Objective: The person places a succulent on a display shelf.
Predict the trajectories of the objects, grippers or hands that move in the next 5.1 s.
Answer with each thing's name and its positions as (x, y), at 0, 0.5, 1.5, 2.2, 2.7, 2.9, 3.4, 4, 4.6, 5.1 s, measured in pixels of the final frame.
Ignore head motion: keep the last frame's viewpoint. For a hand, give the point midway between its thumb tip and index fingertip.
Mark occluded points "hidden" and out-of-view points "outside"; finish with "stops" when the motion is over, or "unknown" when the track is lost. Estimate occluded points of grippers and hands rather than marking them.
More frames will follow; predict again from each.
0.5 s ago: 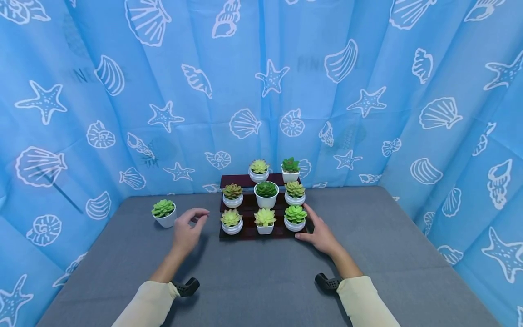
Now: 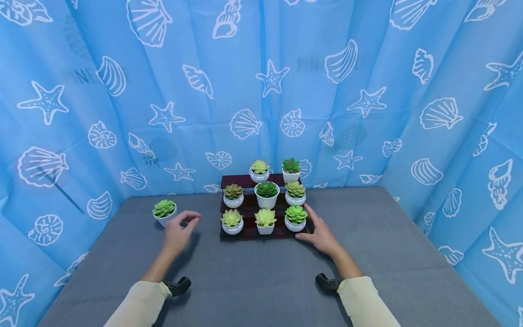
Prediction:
bright green succulent in tapered white pot: (165, 212) (165, 212) (165, 212) (166, 213) (166, 213) (166, 213) (167, 211) (174, 204) (185, 196) (193, 185)
left hand: (203, 217) (189, 218) (168, 207) (164, 210) (165, 211) (167, 211) (167, 209) (175, 200) (187, 192) (196, 181)

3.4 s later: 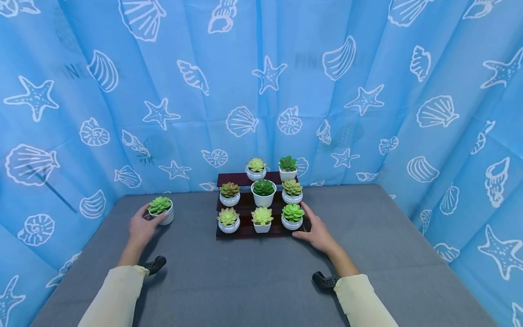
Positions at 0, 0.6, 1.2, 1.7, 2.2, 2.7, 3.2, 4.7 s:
bright green succulent in tapered white pot: (162, 210) (170, 203) (180, 195) (189, 183) (202, 176) (212, 173) (218, 171) (228, 169)
left hand: (162, 208) (171, 199) (182, 191) (191, 179) (204, 171) (214, 169) (219, 168) (224, 179)

